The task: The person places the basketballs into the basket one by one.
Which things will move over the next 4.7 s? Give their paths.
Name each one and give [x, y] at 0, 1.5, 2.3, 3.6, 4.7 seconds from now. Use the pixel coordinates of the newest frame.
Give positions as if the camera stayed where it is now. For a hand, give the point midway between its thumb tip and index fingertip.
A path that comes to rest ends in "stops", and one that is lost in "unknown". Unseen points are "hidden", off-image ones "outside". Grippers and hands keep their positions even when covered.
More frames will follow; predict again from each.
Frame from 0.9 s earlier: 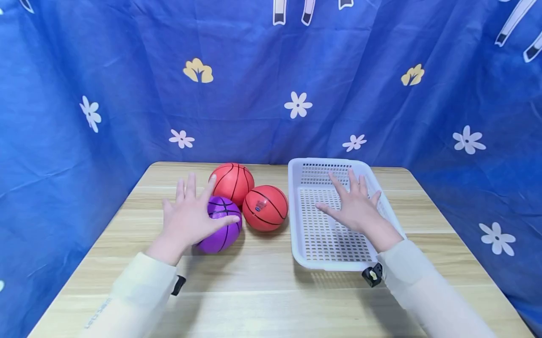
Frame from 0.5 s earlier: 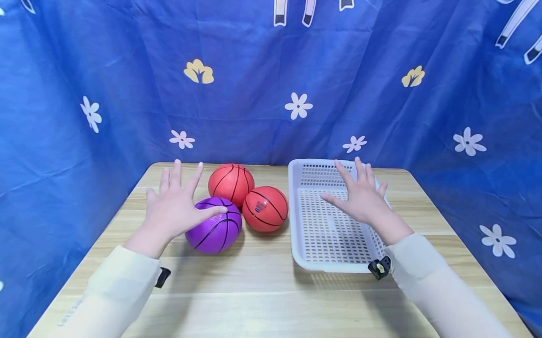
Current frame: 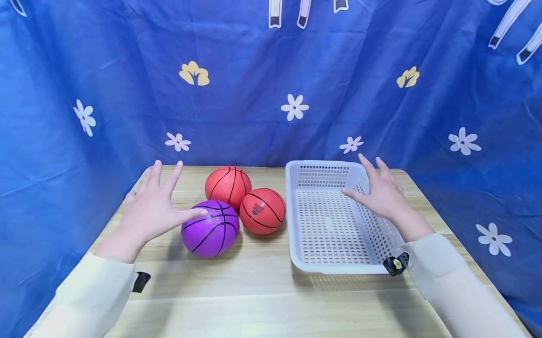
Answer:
purple basketball: [210, 229] [210, 229] [210, 229] [207, 222] [251, 171]
left hand: [176, 187] [171, 223] [179, 226] [178, 218] [224, 166]
right hand: [340, 172] [376, 204] [375, 209] stops

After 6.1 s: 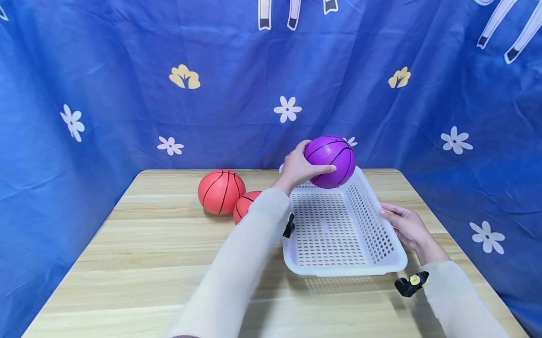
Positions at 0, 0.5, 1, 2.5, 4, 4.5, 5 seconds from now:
purple basketball: [329, 161] [340, 175] [332, 185] [334, 205] stops
left hand: [308, 153] [319, 167] [313, 180] [283, 147] [200, 177] [200, 190] [196, 189]

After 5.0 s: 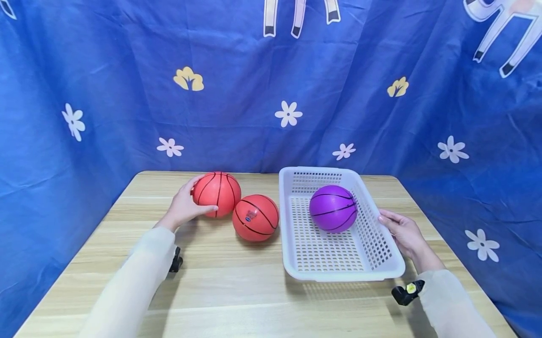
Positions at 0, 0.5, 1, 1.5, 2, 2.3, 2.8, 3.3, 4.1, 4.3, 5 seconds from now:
plain red basketball: [217, 194] [207, 181] [213, 168] [250, 171] [290, 192] [307, 203] [332, 222] [348, 238] [352, 241] [353, 241] [356, 243]
left hand: [196, 191] [183, 177] [186, 162] [223, 164] [264, 182] [282, 192] [308, 210] [325, 226] [335, 232] [335, 235] [337, 241]

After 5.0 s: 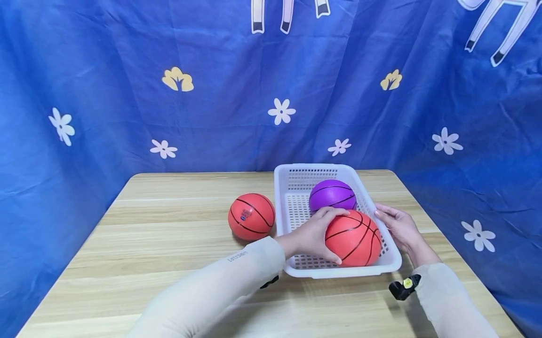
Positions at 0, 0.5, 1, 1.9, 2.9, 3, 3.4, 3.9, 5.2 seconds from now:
red basketball with logo: [252, 217] [252, 217] [252, 217] [252, 217] [249, 217] [248, 216] [246, 217] [241, 208] [294, 195]
left hand: [334, 238] [329, 231] [307, 208] [249, 189] [231, 211] [231, 212] [229, 213] [223, 203] [273, 187]

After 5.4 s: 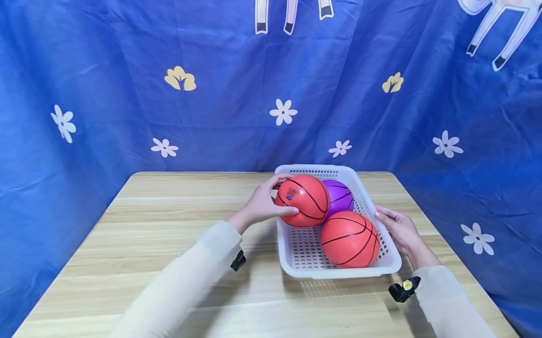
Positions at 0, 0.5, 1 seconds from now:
left hand: [282, 193] [289, 202] [286, 209]

